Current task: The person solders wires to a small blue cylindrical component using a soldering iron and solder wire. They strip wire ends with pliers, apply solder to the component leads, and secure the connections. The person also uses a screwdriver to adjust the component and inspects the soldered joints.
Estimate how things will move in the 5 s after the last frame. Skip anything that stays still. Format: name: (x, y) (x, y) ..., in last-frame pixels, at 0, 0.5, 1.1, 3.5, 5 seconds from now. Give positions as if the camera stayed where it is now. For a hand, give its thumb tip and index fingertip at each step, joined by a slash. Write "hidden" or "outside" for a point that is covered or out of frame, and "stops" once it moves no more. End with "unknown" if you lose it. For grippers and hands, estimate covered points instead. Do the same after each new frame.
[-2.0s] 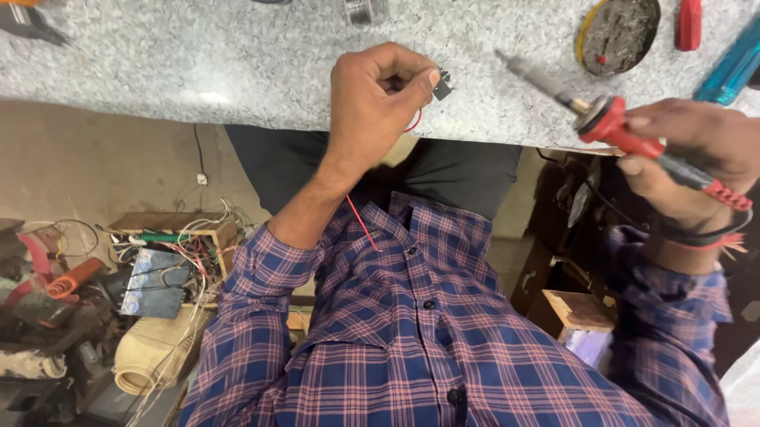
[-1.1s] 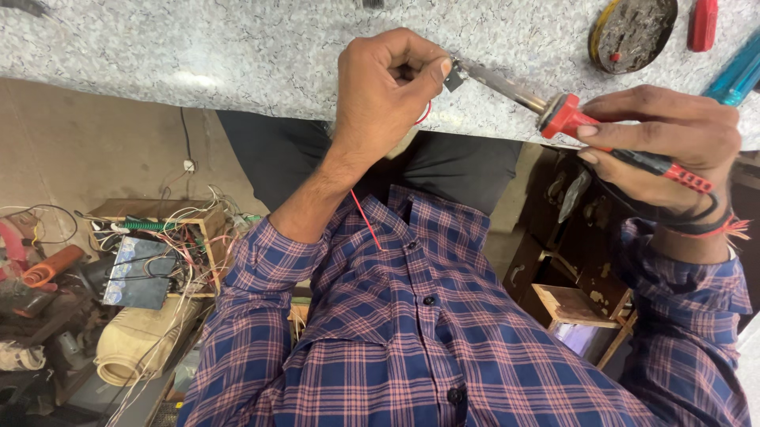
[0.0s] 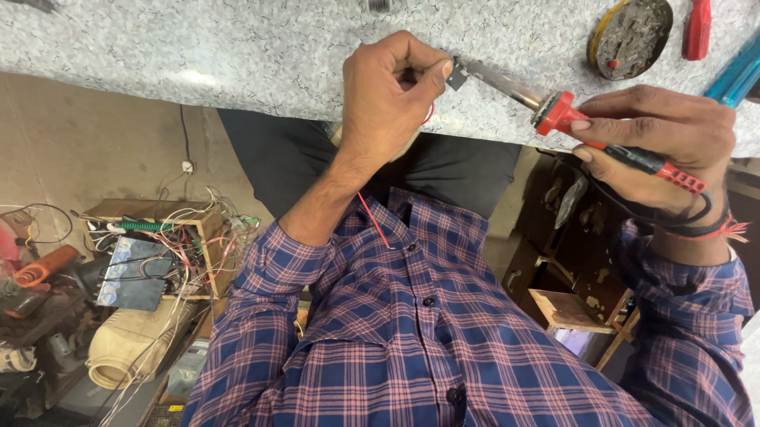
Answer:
blue cylindrical component with red wire: (456, 75) (462, 70) (474, 55) (575, 18) (583, 19)
left hand: (449, 63)/(441, 67) (452, 62)/(445, 66) (462, 43)/(452, 53) (555, 20)/(541, 18) (555, 27)/(544, 28)
right hand: (570, 145)/(578, 122) (581, 152)/(575, 136) (586, 135)/(588, 118) outside (557, 42)/outside

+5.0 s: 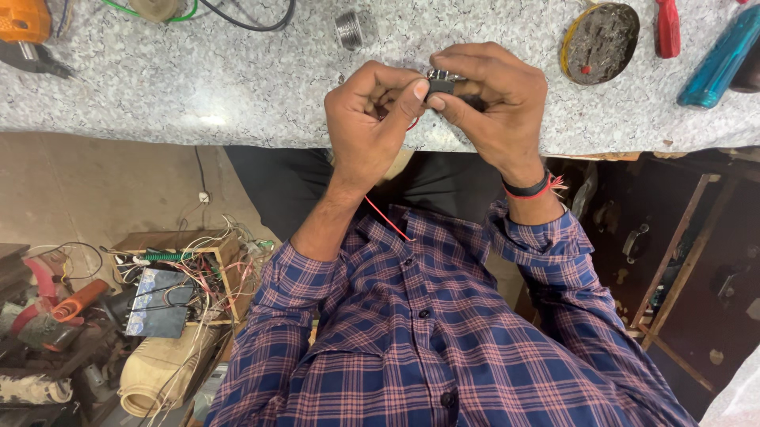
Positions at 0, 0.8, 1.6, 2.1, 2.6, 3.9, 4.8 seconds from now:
blue cylindrical component with red wire: (441, 83) (447, 96) (403, 79) (509, 121) stops
thin black wire: hidden hidden hidden hidden outside (393, 89) (447, 69)
white connector with thin wires: hidden hidden hidden hidden hidden outside (435, 18)
left hand: (423, 89)/(419, 89) (431, 89)/(428, 93) (180, 59)/(166, 57) unknown
right hand: (434, 98)/(440, 63) (449, 97)/(454, 64) (477, 31)/(492, 9) (481, 34)/outside (459, 35)/outside outside (584, 64)/(577, 65)

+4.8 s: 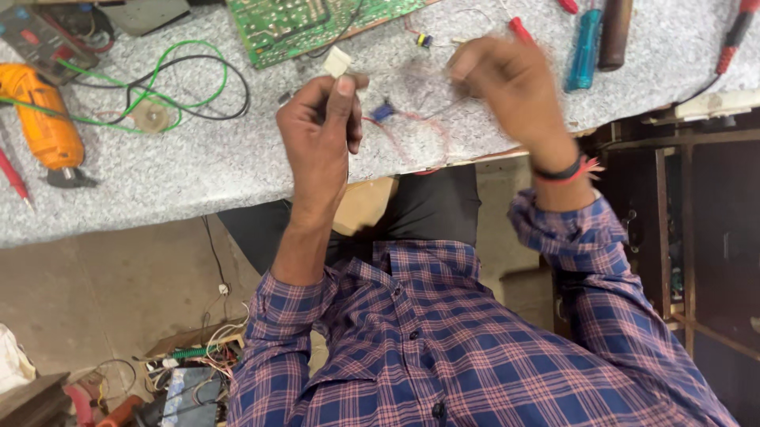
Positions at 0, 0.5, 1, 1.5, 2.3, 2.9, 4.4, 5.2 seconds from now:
thin black wire: (360, 95) (324, 77) (319, 45) (358, 136) (365, 150) hidden (328, 169) (383, 229)
white connector with thin wires: (337, 62) (295, 23) (325, 21) hidden hidden (442, 60) outside outside
red-handled pliers: (568, 6) (530, 15) (492, 24) (455, 32) (465, 8) outside outside outside
left hand: (343, 83)/(357, 94) (220, 20)/(237, 53) outside outside outside outside outside (428, 83)/(435, 103)

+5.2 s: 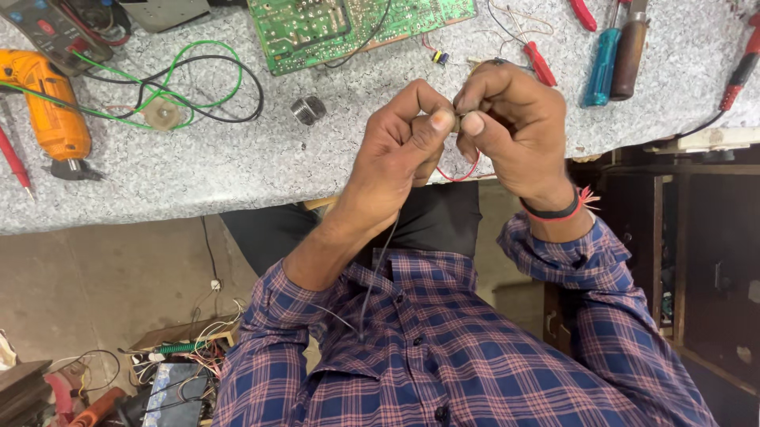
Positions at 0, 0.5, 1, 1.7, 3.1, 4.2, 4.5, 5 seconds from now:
red-handled soldering iron: (748, 57) (748, 57) (603, 114) (473, 166) (549, 88) (736, 55) (714, 79) outside
thin black wire: (386, 249) (385, 236) (383, 212) (378, 172) (426, 159) (469, 220) (361, 207) (361, 196)
left hand: (440, 113)/(445, 131) (415, 124)/(409, 130) (417, 120)/(405, 126) (404, 160)/(391, 162) (447, 150)/(434, 150) (485, 131)/(470, 134) (353, 61)/(348, 58) (351, 94)/(348, 94)
right hand: (468, 117)/(468, 107) (558, 74)/(562, 69) unknown

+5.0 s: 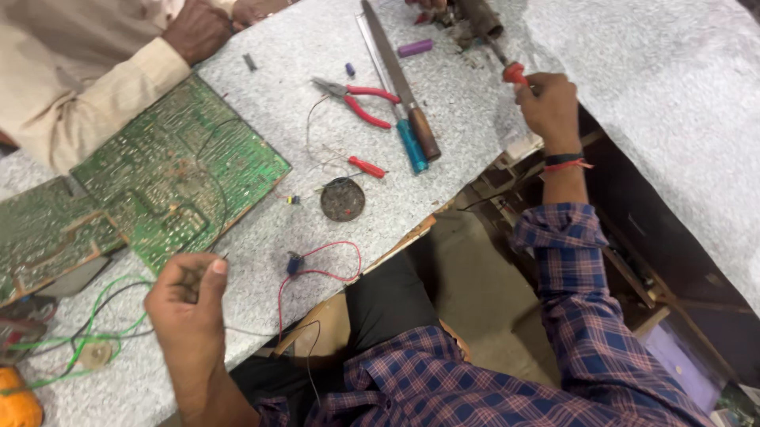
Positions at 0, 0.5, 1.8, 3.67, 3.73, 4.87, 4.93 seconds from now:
red-handled soldering iron: (514, 75) hidden hidden (508, 66) (507, 57) (335, 263) (335, 263)
thin black wire: (267, 334) (293, 374) (251, 388) (192, 318) (194, 318) (172, 347) (172, 346)
left hand: (219, 263)/(217, 263) (238, 265)/(233, 274) (251, 403)/(240, 404) (261, 269)/(254, 269) (264, 268)/(257, 268) (245, 297)/(230, 302) (245, 295)/(231, 302)
right hand: (512, 77)/(516, 77) (472, 68)/(481, 61) (267, 379)/(267, 376) (498, 64)/(511, 53) (498, 57)/(510, 48) (339, 271)/(339, 256) (339, 271)/(340, 256)

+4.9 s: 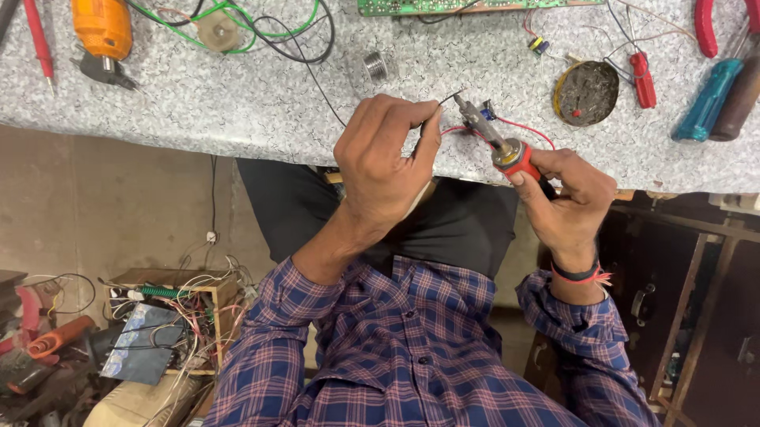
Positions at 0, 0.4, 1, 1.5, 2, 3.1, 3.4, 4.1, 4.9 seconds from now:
thin black wire: (328, 103) (334, 96) (333, 98) (327, 98) (313, 89) (312, 115) (329, 106) (336, 97) (340, 97)
left hand: (438, 116)/(428, 111) (442, 116)/(434, 112) (445, 120)/(437, 116) (442, 114)/(431, 113) (447, 115)/(438, 110) (413, 103)/(406, 98) (431, 113)/(429, 106) (440, 134)/(438, 125) (443, 125)/(439, 117)

